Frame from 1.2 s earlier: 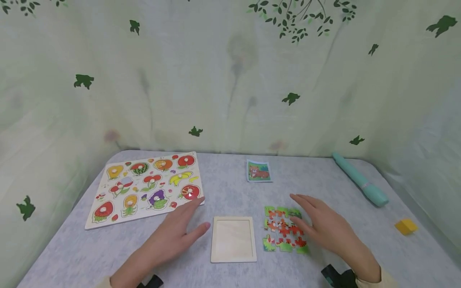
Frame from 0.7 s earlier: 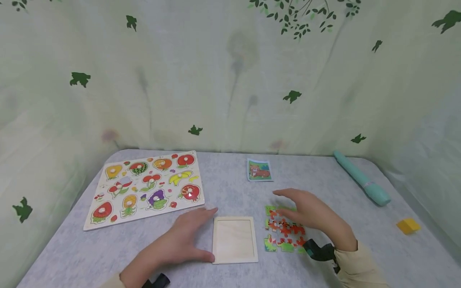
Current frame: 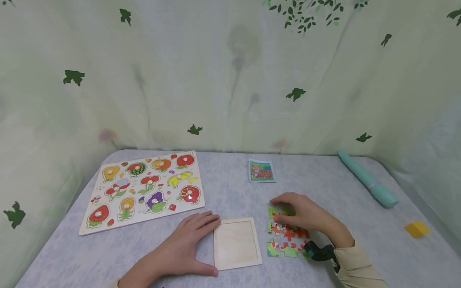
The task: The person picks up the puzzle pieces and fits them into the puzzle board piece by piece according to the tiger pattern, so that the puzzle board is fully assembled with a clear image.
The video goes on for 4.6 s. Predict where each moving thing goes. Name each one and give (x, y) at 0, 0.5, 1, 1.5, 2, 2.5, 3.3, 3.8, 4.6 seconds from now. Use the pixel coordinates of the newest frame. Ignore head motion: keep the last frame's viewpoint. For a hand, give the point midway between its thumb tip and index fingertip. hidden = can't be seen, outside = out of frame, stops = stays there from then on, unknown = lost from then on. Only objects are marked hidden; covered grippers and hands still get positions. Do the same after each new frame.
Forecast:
square wooden puzzle board: (238, 243) (244, 241) (244, 239) stops
green and orange corner puzzle piece: (273, 213) (273, 213) (273, 213) (273, 213) (274, 213) (274, 213) (274, 211) (272, 209) (248, 217)
left hand: (215, 244) (221, 242) (222, 240) stops
right hand: (267, 211) (267, 212) (267, 213) (267, 213) (266, 213) (267, 213) (266, 213) (264, 210) (242, 218)

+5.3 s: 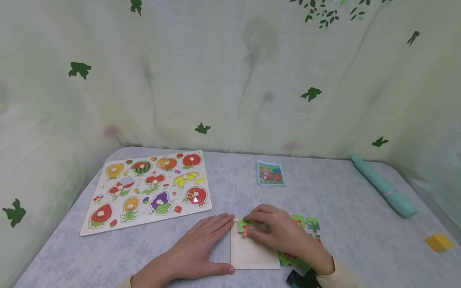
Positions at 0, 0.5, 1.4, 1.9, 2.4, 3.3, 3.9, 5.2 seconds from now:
right hand: (239, 228) (236, 231) (235, 231) (235, 231) (235, 231) (234, 229) (240, 227) (265, 219)

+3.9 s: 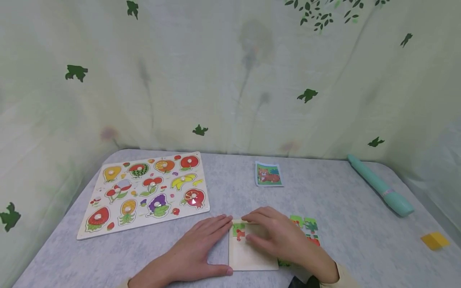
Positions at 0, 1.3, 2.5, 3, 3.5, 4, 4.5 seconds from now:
right hand: (238, 228) (263, 220) (281, 218) (285, 218) (287, 219) stops

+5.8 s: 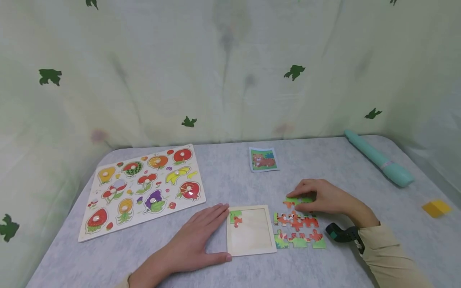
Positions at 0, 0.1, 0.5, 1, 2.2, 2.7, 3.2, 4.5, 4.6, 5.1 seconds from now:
green and orange edge puzzle piece: (292, 202) (292, 201) (291, 201) (286, 201) (270, 202) (263, 206) (255, 211) (245, 216) stops
right hand: (285, 204) (285, 204) (284, 204) (279, 203) (264, 204) (257, 208) (250, 212) (242, 219) stops

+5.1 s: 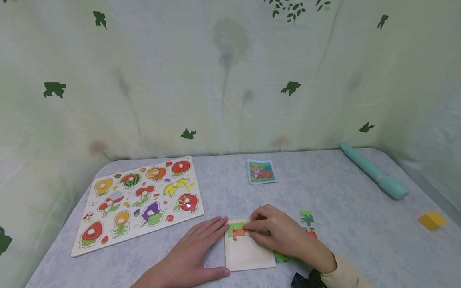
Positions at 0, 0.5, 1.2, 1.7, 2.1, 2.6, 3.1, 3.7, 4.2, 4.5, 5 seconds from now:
right hand: (240, 232) (240, 233) (240, 230) (241, 230) (242, 228) (247, 223) (258, 219) (267, 214) (276, 210) (280, 208) (286, 207)

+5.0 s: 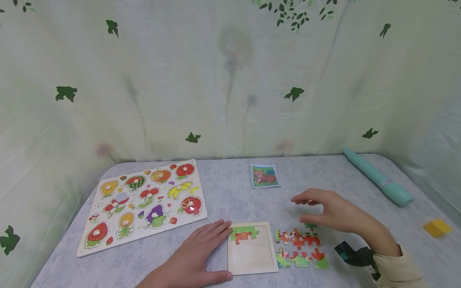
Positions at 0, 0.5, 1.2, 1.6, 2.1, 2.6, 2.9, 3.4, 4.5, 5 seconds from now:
right hand: (289, 212) (292, 213) (296, 218) stops

